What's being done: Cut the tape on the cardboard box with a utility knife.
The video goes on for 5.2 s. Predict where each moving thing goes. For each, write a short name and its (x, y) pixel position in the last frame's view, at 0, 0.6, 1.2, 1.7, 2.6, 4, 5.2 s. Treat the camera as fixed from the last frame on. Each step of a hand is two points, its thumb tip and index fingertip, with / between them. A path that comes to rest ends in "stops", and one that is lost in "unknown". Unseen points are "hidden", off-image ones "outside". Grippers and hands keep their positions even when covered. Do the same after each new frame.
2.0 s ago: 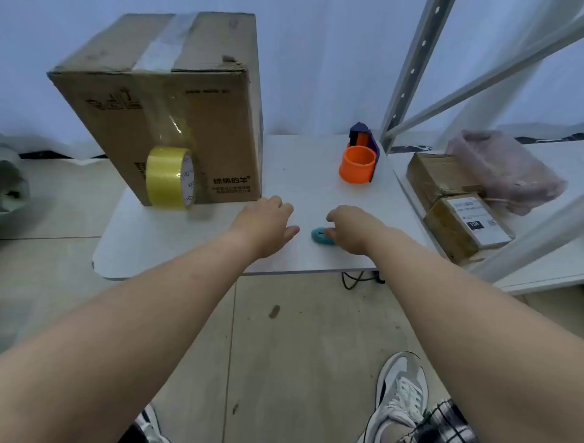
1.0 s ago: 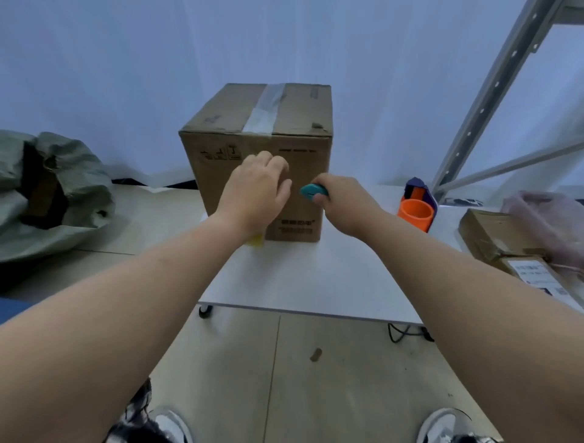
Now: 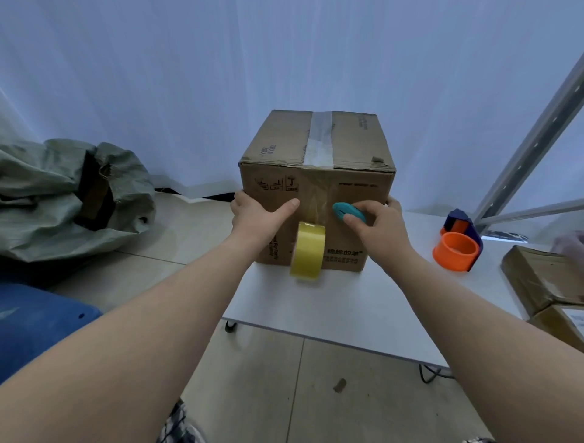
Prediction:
yellowish packing tape roll: (308, 250) (314, 259) (312, 262) (318, 258) (312, 256) (314, 273) (309, 274)
small teal utility knife: (349, 212) (383, 199) (338, 207) (332, 210) (321, 216) (319, 225) (320, 225)
left hand: (296, 197)/(245, 190) (320, 217)/(309, 221) (313, 219)/(310, 224) (314, 214)/(309, 223) (314, 221)/(308, 220) (305, 227)/(308, 232) (303, 226)/(305, 230)
right hand: (343, 215)/(345, 206) (377, 199)/(384, 189) (334, 208)/(336, 196) (328, 210)/(332, 203) (328, 215)/(318, 201) (314, 226)/(321, 221) (317, 228)/(321, 221)

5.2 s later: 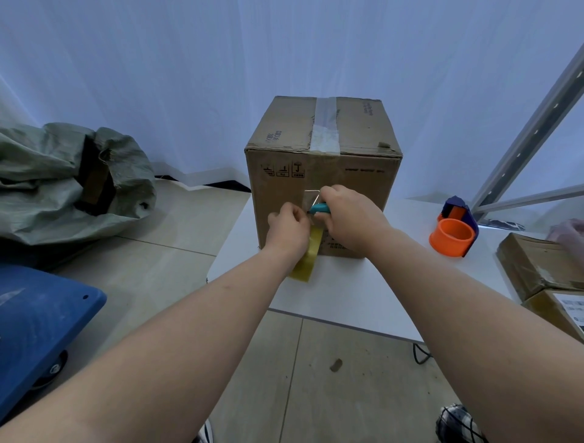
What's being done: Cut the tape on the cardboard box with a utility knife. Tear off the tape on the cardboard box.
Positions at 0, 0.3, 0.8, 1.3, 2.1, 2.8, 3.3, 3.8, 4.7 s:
yellowish packing tape roll: (308, 255) (310, 257) (303, 256) (305, 257) (304, 259) (302, 266) (339, 292) (425, 274) (418, 247)
small teal utility knife: (319, 208) (321, 210) (319, 211) (323, 211) (342, 212) (341, 217) (376, 226) (459, 272) (459, 285)
left hand: (302, 209)/(304, 214) (306, 213)/(301, 210) (306, 212)/(307, 199) (310, 211)/(310, 201) (314, 221)/(318, 210) (316, 226)/(320, 223) (357, 258)/(360, 248) (412, 274)/(445, 250) (393, 248)/(392, 245)
right hand: (316, 210)/(320, 204) (318, 212)/(320, 203) (317, 212)/(319, 205) (319, 211)/(322, 205) (339, 213)/(341, 208) (337, 216)/(342, 209) (375, 227)/(374, 221) (453, 269)/(459, 267) (431, 232)/(429, 225)

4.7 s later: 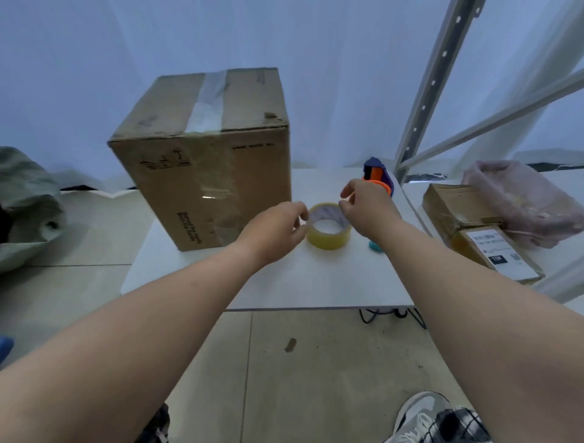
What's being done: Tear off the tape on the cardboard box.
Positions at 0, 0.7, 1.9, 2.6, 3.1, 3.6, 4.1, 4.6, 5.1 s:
left hand: (306, 222)/(307, 219) (216, 185)/(213, 199) (209, 208)/(206, 213) (211, 201)/(204, 209) (210, 196)/(208, 206) (210, 193)/(209, 202) (210, 198)/(213, 205) (214, 164)/(186, 128) (221, 196)/(185, 124)
right hand: (343, 199)/(342, 193) (248, 182)/(225, 136) (197, 138)/(205, 120) (208, 159)/(215, 123) (209, 169)/(215, 124) (214, 182)/(219, 128) (215, 180)/(224, 130) (217, 158)/(222, 120) (221, 182)/(231, 126)

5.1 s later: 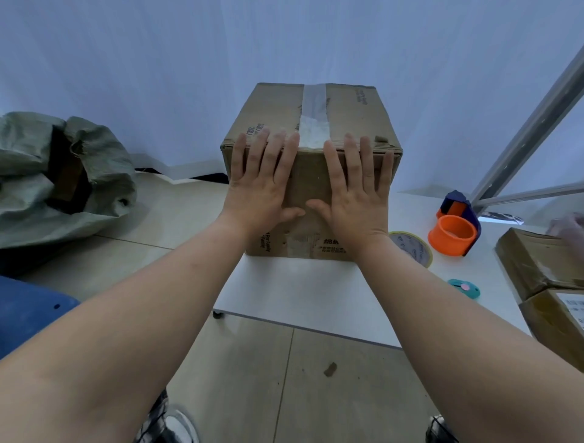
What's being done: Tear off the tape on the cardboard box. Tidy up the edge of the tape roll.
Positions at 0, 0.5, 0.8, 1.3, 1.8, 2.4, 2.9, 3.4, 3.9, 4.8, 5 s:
large taped cardboard box: (310, 169) (310, 169) (310, 169) (310, 169) (316, 167) (313, 164) (277, 140) (281, 149) stops
yellowish packing tape roll: (410, 250) (410, 250) (410, 250) (410, 250) (410, 250) (410, 250) (410, 250) (410, 250) (410, 250) (392, 235) (376, 229)
left hand: (304, 209)/(290, 133) (311, 201)/(290, 139) (306, 180)/(289, 139) (314, 186)/(291, 138) (320, 197)/(304, 137) (299, 190)/(302, 145) (267, 121)/(270, 117) (301, 143)/(291, 108) (400, 238)/(404, 209) (385, 226)/(380, 231) (373, 216)/(369, 222)
right hand: (308, 196)/(334, 142) (333, 189)/(343, 142) (322, 166)/(350, 139) (325, 195)/(352, 139) (346, 184)/(353, 139) (357, 178)/(369, 135) (332, 151)/(329, 110) (352, 161)/(355, 109) (452, 243)/(455, 219) (394, 245)/(400, 207) (379, 219)/(387, 192)

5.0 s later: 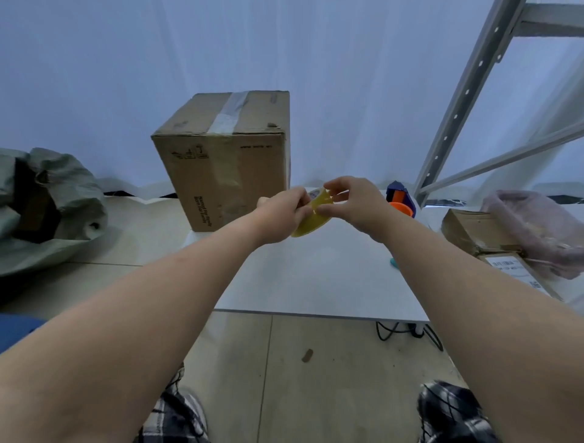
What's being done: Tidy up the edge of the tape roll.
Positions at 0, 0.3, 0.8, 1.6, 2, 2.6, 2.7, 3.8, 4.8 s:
yellowish packing tape roll: (312, 213) (313, 213) (317, 206) (316, 201) (299, 204) (297, 224) (295, 224) (307, 217) (308, 207)
left hand: (312, 204)/(310, 209) (308, 205)/(307, 210) (327, 188)/(316, 206) (323, 178)/(314, 188) (303, 190)/(289, 192) (312, 195)/(314, 193) (310, 195)/(312, 193) (315, 201)/(317, 195) (317, 181)/(315, 179)
right hand: (317, 206)/(324, 185) (334, 196)/(334, 184) (349, 186)/(340, 172) (348, 177)/(342, 178) (327, 178)/(322, 181) (333, 180)/(327, 170) (327, 184)/(319, 181) (329, 197)/(333, 201) (326, 181)/(324, 185)

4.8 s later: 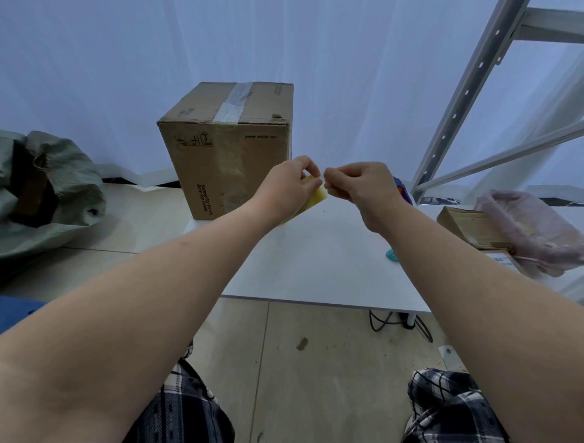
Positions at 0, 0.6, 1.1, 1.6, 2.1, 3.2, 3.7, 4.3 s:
yellowish packing tape roll: (309, 197) (318, 202) (308, 205) (311, 211) (315, 200) (340, 200) (343, 204) (334, 202)
left hand: (319, 172)/(317, 170) (329, 177)/(324, 165) (316, 181)/(310, 175) (324, 188)/(319, 180) (324, 176)/(320, 169) (344, 197)/(337, 190) (348, 202)/(343, 198) (340, 211)/(338, 208)
right hand: (328, 172)/(325, 177) (345, 164)/(339, 168) (342, 179)/(319, 173) (334, 182)/(333, 184) (334, 173)/(336, 173) (357, 190)/(354, 183) (351, 195)/(348, 194) (362, 201)/(361, 197)

